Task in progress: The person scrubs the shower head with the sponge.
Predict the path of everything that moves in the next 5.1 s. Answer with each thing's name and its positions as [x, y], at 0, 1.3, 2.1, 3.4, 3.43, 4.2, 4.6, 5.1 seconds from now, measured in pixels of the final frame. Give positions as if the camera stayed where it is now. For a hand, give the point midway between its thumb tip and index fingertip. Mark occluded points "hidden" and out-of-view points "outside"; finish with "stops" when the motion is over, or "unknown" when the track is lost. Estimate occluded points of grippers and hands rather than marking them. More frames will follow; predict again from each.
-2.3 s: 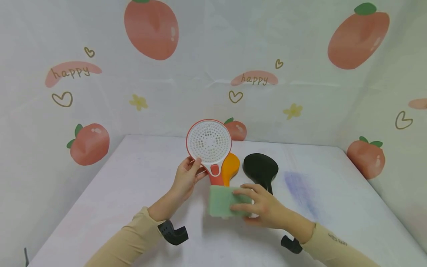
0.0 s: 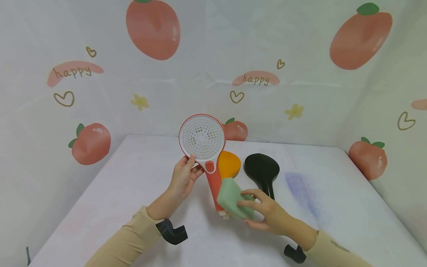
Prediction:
coral red shower head: [206, 150] [215, 156] [209, 159] [218, 152] [218, 152] [215, 155] stops
green sponge: [235, 200] [237, 187] [235, 191] [232, 181] [232, 181] [225, 214] [231, 192] [227, 206]
left hand: [193, 153] [214, 161] [219, 164] [213, 164] [213, 164] [206, 159] stops
right hand: [239, 214] [238, 202] [237, 205] [233, 196] [233, 196] [232, 224] [235, 204] [232, 217]

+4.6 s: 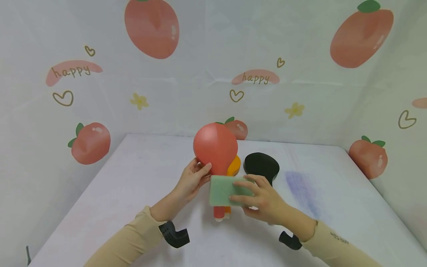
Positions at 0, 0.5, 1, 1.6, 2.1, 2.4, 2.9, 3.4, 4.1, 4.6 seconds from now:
coral red shower head: [216, 156] [215, 156] [216, 154] [214, 153] [213, 152] [216, 153] [212, 147] [209, 143] [212, 145] [208, 140]
green sponge: [231, 191] [227, 205] [232, 188] [229, 199] [230, 196] [237, 171] [235, 192] [236, 192] [235, 177] [233, 187]
left hand: [207, 161] [207, 161] [206, 159] [204, 159] [203, 157] [206, 159] [201, 153] [200, 150] [202, 150] [197, 146]
right hand: [234, 203] [232, 216] [235, 201] [233, 213] [235, 208] [238, 187] [237, 208] [238, 206] [236, 190] [234, 200]

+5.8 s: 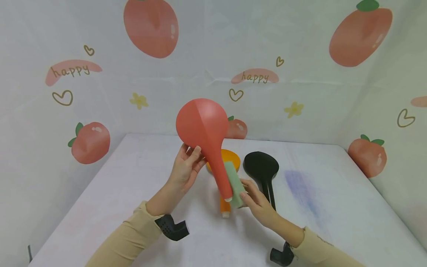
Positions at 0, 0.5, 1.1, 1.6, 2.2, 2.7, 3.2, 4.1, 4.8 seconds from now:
coral red shower head: [207, 134] [200, 135] [189, 142] [187, 143] [189, 143] [202, 154] [195, 162] [186, 168] [185, 167]
green sponge: [234, 185] [236, 185] [227, 189] [239, 177] [246, 171] [256, 162] [265, 161] [273, 161] [273, 162]
left hand: [196, 142] [191, 141] [183, 143] [181, 145] [183, 146] [193, 156] [185, 162] [176, 167] [173, 166]
right hand: [236, 189] [238, 188] [229, 203] [237, 187] [248, 175] [259, 166] [269, 165] [276, 164] [277, 165]

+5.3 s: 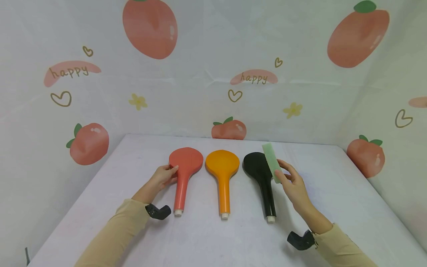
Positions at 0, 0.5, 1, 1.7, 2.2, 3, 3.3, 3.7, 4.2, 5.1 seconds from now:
orange shower head: [223, 171] [223, 171] [223, 171] [223, 171] [222, 170] [225, 157] [231, 156] [232, 158] [229, 161] [228, 174]
green sponge: [272, 162] [272, 162] [272, 163] [268, 165] [267, 166] [257, 153] [233, 165] [233, 170] [256, 151] [241, 161]
left hand: [173, 167] [174, 157] [208, 176] [224, 186] [224, 184] [224, 179] [227, 184] [229, 188] stops
right hand: [276, 165] [276, 165] [276, 166] [272, 168] [271, 168] [258, 162] [236, 180] [234, 186] [256, 164] [241, 176]

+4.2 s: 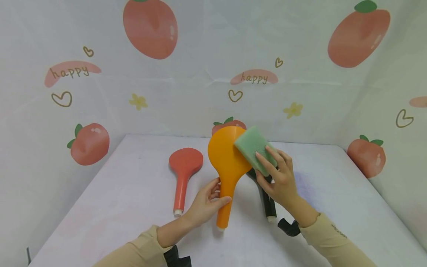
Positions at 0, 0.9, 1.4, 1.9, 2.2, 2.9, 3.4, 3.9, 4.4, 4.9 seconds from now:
orange shower head: [230, 162] [230, 171] [234, 164] [236, 168] [236, 166] [233, 176] [238, 169] [241, 156] [231, 172] [233, 155]
green sponge: [256, 151] [241, 161] [262, 139] [250, 145] [262, 136] [237, 155] [255, 138] [227, 169] [238, 152] [229, 174]
right hand: [256, 164] [242, 176] [261, 149] [251, 157] [260, 146] [237, 168] [253, 150] [228, 182] [237, 166] [230, 187]

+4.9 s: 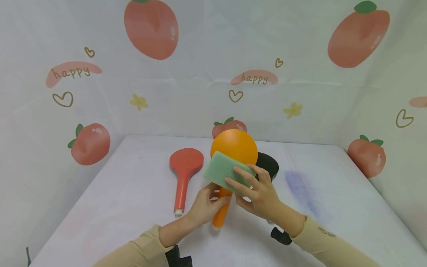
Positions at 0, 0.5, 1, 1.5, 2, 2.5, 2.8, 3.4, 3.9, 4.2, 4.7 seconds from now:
orange shower head: [234, 154] [228, 164] [227, 167] [229, 167] [226, 169] [233, 169] [227, 164] [233, 164] [228, 160] [236, 165] [230, 158]
green sponge: [230, 174] [255, 150] [239, 165] [253, 147] [244, 157] [259, 143] [250, 156] [262, 140] [261, 143] [263, 135] [265, 140]
left hand: [227, 190] [226, 187] [227, 187] [230, 191] [228, 190] [230, 195] [228, 189] [226, 192] [223, 187] [223, 190] [216, 183]
right hand: [231, 186] [253, 162] [240, 181] [252, 160] [245, 173] [260, 154] [251, 170] [266, 146] [266, 149] [269, 140] [271, 143]

